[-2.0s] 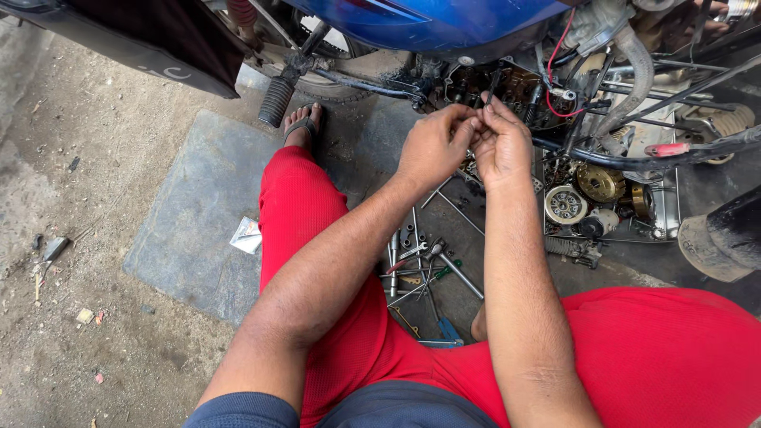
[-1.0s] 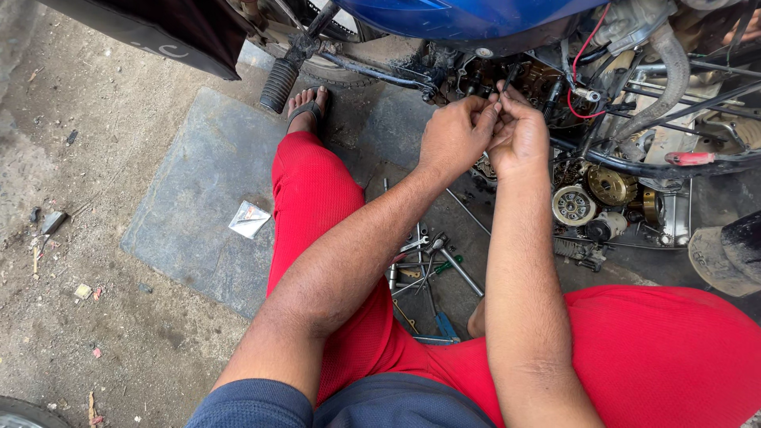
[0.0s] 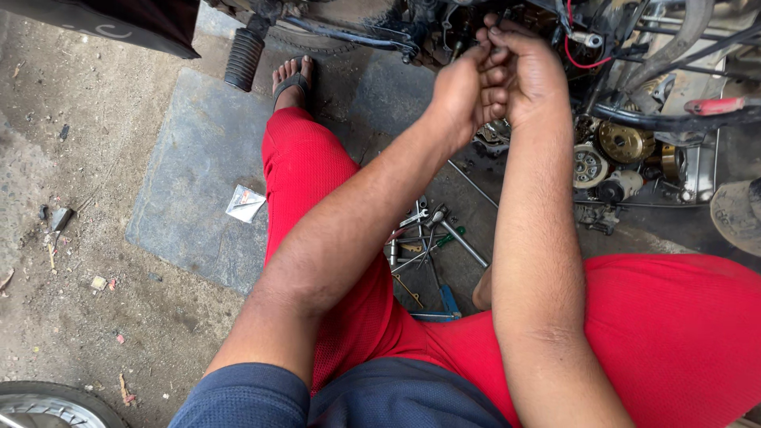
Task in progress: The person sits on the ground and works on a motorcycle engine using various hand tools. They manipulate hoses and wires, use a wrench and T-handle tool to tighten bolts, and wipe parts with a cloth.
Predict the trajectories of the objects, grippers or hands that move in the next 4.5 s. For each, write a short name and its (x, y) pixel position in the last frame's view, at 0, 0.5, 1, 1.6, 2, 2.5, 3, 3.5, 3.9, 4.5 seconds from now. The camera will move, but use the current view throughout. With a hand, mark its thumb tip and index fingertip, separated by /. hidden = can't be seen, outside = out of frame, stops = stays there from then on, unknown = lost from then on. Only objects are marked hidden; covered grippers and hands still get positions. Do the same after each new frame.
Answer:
small metal engine part: (491, 48) (484, 51) (477, 55) (481, 52) (483, 49) (486, 47) (475, 49) (465, 52) (480, 56) (453, 59)
left hand: (483, 47)/(504, 65) (494, 49)/(470, 42) (470, 56)/(456, 79) (470, 43)/(495, 63) (478, 45)/(466, 55) (479, 62)/(455, 82) (488, 44)/(486, 81) (462, 54)/(461, 66) (493, 65)/(473, 70) (452, 79)/(434, 75)
right hand: (495, 31)/(493, 21) (495, 36)/(493, 21) (493, 33)/(494, 34) (485, 25)/(479, 39) (491, 28)/(486, 29) (499, 20)/(488, 17) (486, 19)/(483, 29) (487, 15)/(486, 16) (480, 10)/(480, 19) (483, 26)/(484, 28)

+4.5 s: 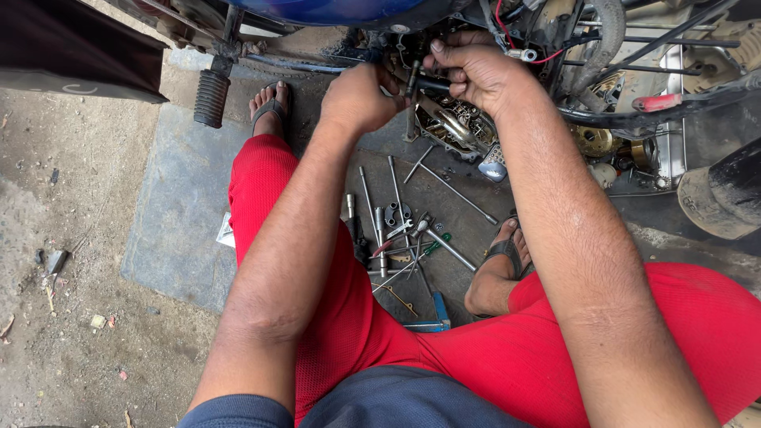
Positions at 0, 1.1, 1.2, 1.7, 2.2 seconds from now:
small metal engine part: (413, 78) (464, 67) (469, 66) (459, 68) (445, 68)
left hand: (413, 98)/(396, 95) (439, 29)/(460, 17) (440, 28)/(462, 17) (425, 12)/(464, 10) (425, 10)/(464, 11)
right hand: (437, 46)/(439, 47) (461, 35)/(458, 32) (460, 29)/(460, 31) (466, 25)/(463, 32) (461, 21)/(463, 29)

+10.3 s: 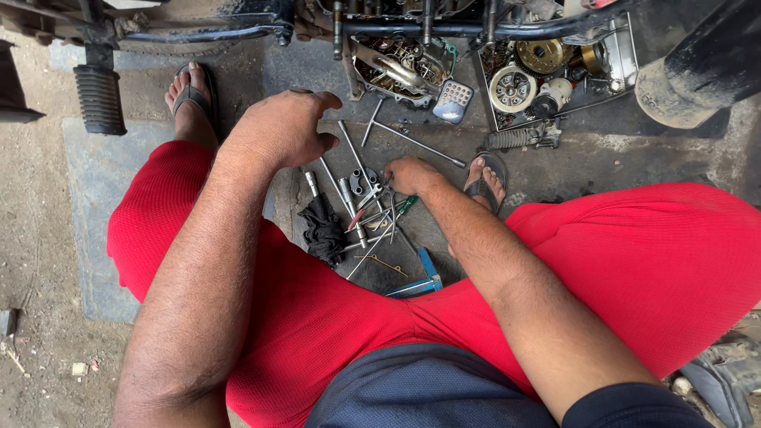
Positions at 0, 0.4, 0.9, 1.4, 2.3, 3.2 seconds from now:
left hand: (332, 147)/(337, 102) (333, 152)/(332, 107) (334, 150)/(321, 114) (330, 140)/(319, 116) (320, 156)/(315, 109) (327, 150)/(325, 111)
right hand: (389, 181)/(383, 175) (401, 177)/(398, 169) (350, 240)/(341, 231) (315, 248)/(311, 241) (453, 150)/(451, 155) (342, 195)/(336, 193)

